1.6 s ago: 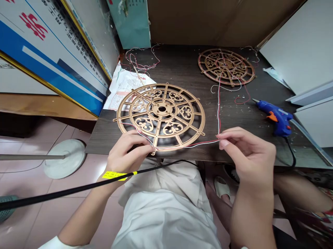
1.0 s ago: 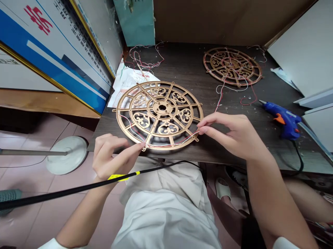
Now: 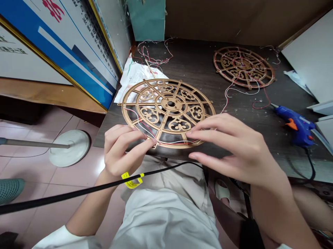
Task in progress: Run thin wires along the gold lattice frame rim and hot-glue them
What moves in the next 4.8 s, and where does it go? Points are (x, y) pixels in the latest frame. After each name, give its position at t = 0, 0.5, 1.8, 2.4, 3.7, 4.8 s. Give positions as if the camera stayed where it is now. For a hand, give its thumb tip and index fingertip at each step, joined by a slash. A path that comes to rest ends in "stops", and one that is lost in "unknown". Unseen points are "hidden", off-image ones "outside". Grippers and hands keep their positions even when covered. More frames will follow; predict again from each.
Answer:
gold round lattice frame: (170, 106) (174, 108) (182, 108) (182, 109) (179, 110) (179, 110)
blue hot glue gun: (297, 123) (297, 123) (315, 116) (233, 144) (225, 147) (226, 150)
thin red and white wires: (180, 142) (174, 148) (205, 141) (192, 144) (187, 145) (191, 140)
left hand: (148, 142)/(156, 142) (159, 150)/(166, 149) (183, 145)/(182, 145) (180, 139)/(181, 140) stops
right hand: (195, 154)/(189, 138) (179, 158)/(175, 154) (289, 135)/(309, 127) (220, 155)/(236, 148) (220, 156)/(229, 153) (219, 157)/(231, 159)

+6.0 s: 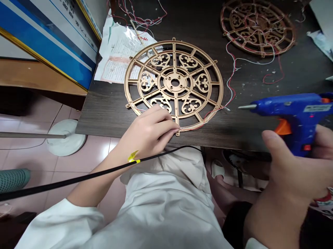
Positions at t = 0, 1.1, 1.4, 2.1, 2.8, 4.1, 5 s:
blue hot glue gun: (297, 116) (292, 101) stops
thin red and white wires: (199, 125) (199, 122) (186, 124) (184, 126) (183, 126) (186, 128) (184, 128)
left hand: (176, 131)/(179, 129) (167, 128)/(178, 127) (168, 128)/(180, 125) (170, 129)/(180, 127) (170, 129)/(178, 127) (170, 130)/(180, 126) (166, 130)/(179, 127)
right hand: (259, 133)/(279, 128) (268, 111)/(309, 97) (194, 138)/(193, 125) (195, 128)/(188, 127) (195, 129)/(187, 127) (187, 131)/(187, 126) (184, 132)/(185, 127)

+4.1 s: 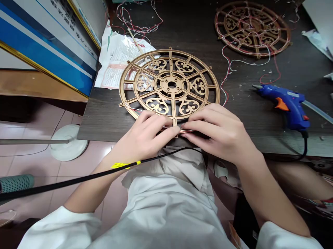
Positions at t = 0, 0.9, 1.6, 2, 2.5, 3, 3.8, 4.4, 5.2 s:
left hand: (169, 134)/(178, 129) (165, 133)/(177, 130) (166, 133)/(176, 132) (167, 133)/(177, 131) (169, 138)/(173, 129) (171, 140)/(162, 127) (168, 131)/(157, 115) (164, 131)/(159, 133) (157, 152)/(164, 148)

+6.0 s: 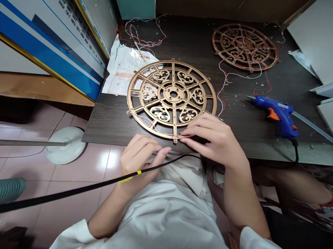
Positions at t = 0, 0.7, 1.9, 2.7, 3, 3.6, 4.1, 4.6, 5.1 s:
thin red and white wires: (182, 137) (182, 135) (194, 133) stops
left hand: (167, 150)/(164, 153) (178, 143)/(175, 135) (179, 142)/(175, 131) stops
right hand: (184, 140)/(184, 137) (187, 138)/(183, 135) (204, 169)/(210, 172) (200, 152)/(206, 154) (198, 151)/(200, 154) (200, 156)/(209, 158) (232, 140)/(229, 158) (233, 146)/(233, 165) (263, 118)/(265, 142)

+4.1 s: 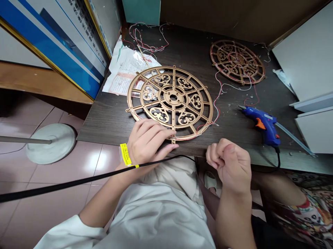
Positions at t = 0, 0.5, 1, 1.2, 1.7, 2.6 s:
right hand: (227, 145)/(223, 162) (227, 150)/(226, 169) (253, 126)/(254, 148) (227, 134)/(244, 125) (232, 140)/(245, 132) (178, 149)/(172, 150)

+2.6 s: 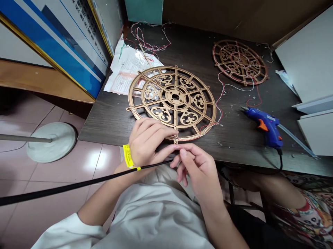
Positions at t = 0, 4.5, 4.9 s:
gold round lattice frame: (175, 98) (182, 96) (172, 97)
thin red and white wires: (195, 137) (202, 136) (190, 138)
left hand: (178, 144)/(176, 133) (166, 142)/(169, 126) (164, 142)/(167, 129)
right hand: (180, 150)/(174, 150) (215, 144)/(221, 126) (199, 134)/(196, 122)

